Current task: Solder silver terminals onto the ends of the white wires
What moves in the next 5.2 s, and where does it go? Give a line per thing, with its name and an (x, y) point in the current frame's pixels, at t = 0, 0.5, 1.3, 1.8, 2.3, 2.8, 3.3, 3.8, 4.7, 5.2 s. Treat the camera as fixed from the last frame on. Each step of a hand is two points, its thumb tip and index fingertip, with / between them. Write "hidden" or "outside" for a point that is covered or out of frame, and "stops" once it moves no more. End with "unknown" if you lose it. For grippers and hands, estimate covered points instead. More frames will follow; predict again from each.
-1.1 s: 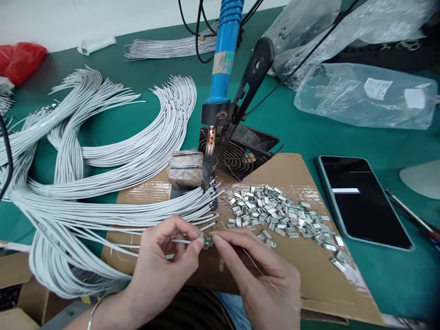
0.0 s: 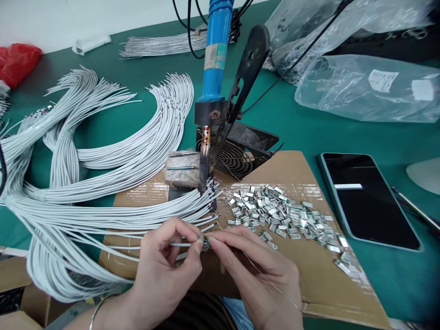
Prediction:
white wire: (180, 245) (178, 227) (178, 210) (179, 205) stops
silver terminal: (206, 243) (202, 224) (202, 205) (203, 202) stops
thin solder wire: (260, 272) (246, 259) (242, 243) (247, 237) (248, 235) (247, 235) (245, 234) (245, 234) (243, 233) (243, 232)
left hand: (198, 238)/(197, 245) (196, 221)/(194, 228) (195, 205)/(194, 212) (196, 201)/(195, 204) stops
right hand: (209, 240)/(204, 237) (235, 228)/(229, 235) (218, 219)/(222, 228) (221, 212)/(226, 225) (219, 209)/(225, 220) (219, 211)/(226, 222) (217, 212)/(223, 222) (215, 210)/(223, 220) stops

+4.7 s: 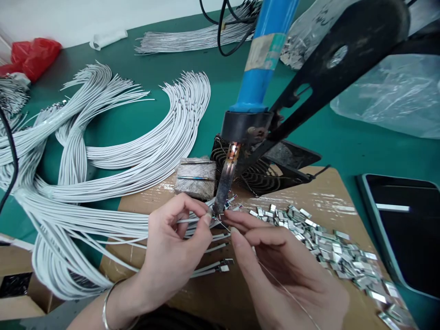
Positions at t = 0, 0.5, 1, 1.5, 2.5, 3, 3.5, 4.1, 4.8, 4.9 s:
white wire: (187, 221) (187, 221) (188, 222) (189, 226) (190, 222) (188, 222) (190, 224) (194, 300) (182, 319) outside
silver terminal: (217, 220) (217, 220) (216, 220) (218, 221) (218, 220) (218, 220) (217, 220) (237, 312) outside outside
thin solder wire: (267, 270) (266, 270) (268, 273) (268, 275) (266, 273) (264, 273) (265, 277) outside outside outside
left hand: (208, 218)/(206, 222) (208, 218)/(208, 223) (208, 217)/(207, 221) (206, 216)/(205, 228) (209, 213)/(207, 224) (208, 213)/(206, 224) (208, 215)/(205, 225) (205, 275)/(210, 288) (160, 264)/(167, 261) (162, 259)/(167, 254)
right hand: (228, 233)/(238, 248) (228, 232)/(238, 247) (230, 231)/(238, 247) (229, 232)/(235, 247) (231, 232)/(235, 245) (227, 231)/(232, 241) (229, 232)/(232, 245) outside/(369, 277) unknown

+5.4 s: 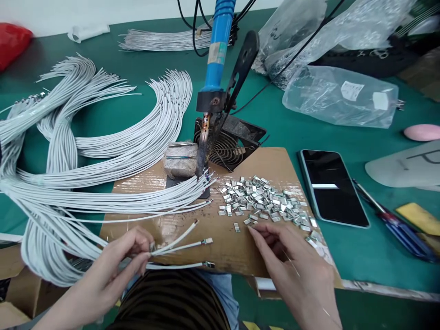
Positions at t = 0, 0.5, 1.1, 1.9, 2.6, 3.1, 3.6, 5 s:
silver terminal: (249, 226) (219, 235) (244, 222) (209, 235) (202, 232) (206, 238) (196, 240) (204, 241)
thin solder wire: (294, 268) (256, 255) (283, 241) (249, 253) (249, 255) (257, 256) (238, 256) (245, 258)
left hand: (145, 256)/(149, 261) (209, 232)/(199, 243) (201, 229)/(191, 244) (206, 233)/(194, 248) (202, 229)/(195, 248) (204, 235)/(198, 257) (200, 232)/(189, 258) (205, 241)/(191, 251)
right hand: (254, 230)/(255, 230) (221, 234)/(219, 238) (236, 219)/(233, 223) (214, 232)/(207, 232) (205, 237)/(198, 228) (218, 229)/(211, 233) (198, 238)/(195, 243) (203, 238)/(200, 242)

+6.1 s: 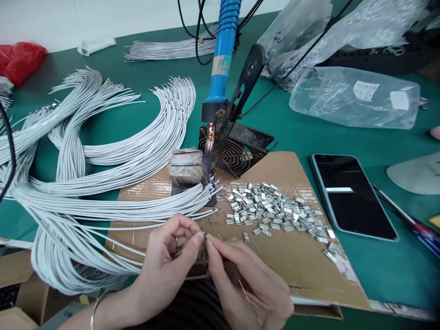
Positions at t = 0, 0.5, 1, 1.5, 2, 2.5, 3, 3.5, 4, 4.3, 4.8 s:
silver terminal: (206, 237) (210, 239) (230, 252) (212, 240) (216, 239) (211, 240) (217, 238) (208, 239) (212, 245) (214, 236) (208, 241)
thin solder wire: (244, 289) (261, 272) (262, 266) (257, 274) (262, 284) (258, 283) (262, 279) (257, 272) (257, 269) (258, 267) (255, 279)
right hand: (209, 245)/(203, 240) (211, 239)/(202, 238) (225, 237)/(220, 234) (214, 241)/(211, 233) (220, 244)/(215, 234) (213, 247)/(209, 237) (219, 244)/(215, 239) (210, 241)/(206, 236) (221, 240)/(217, 245) (218, 240)/(216, 236) (210, 246)/(208, 246)

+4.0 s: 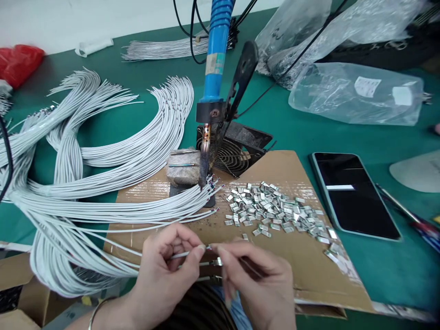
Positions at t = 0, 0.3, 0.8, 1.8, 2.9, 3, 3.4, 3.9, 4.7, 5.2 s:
white wire: (181, 255) (176, 248) (176, 251) (177, 244) (181, 228) (181, 226) (182, 214) (181, 208) (180, 199) (180, 199)
silver terminal: (210, 247) (212, 239) (205, 244) (217, 235) (209, 222) (208, 218) (207, 206) (205, 197) (203, 193) (203, 193)
thin solder wire: (256, 272) (256, 270) (254, 283) (263, 269) (249, 252) (250, 250) (239, 244) (239, 232) (240, 222) (240, 221)
left hand: (201, 242)/(196, 251) (197, 232)/(191, 245) (198, 236)/(192, 248) (198, 232)/(193, 242) (199, 220)/(198, 229) (199, 217)/(197, 225) (201, 207)/(197, 214) (199, 203)/(197, 207) (199, 191)/(196, 196) (200, 191)/(195, 197)
right hand: (220, 243)/(215, 248) (216, 242)/(214, 238) (208, 249)/(206, 249) (220, 231)/(215, 229) (243, 222)/(229, 216) (241, 223)/(236, 234) (218, 220)/(220, 229) (213, 208)/(216, 218) (214, 201)/(220, 212) (215, 197)/(220, 209)

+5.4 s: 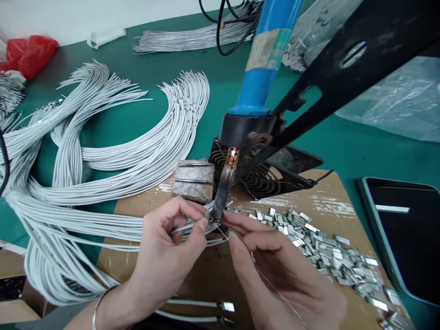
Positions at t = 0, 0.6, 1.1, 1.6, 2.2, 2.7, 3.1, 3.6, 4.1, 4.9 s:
thin solder wire: (267, 280) (267, 281) (267, 283) (267, 281) (265, 283) (265, 282) (267, 284) (267, 286) (267, 285) (266, 292)
right hand: (228, 233)/(235, 253) (227, 234)/(233, 252) (227, 235)/(233, 253) (230, 235)/(234, 253) (224, 235)/(229, 251) (226, 235)/(232, 250) (224, 234)/(230, 248) (224, 235)/(230, 249) (228, 236)/(231, 245) (223, 233)/(225, 239)

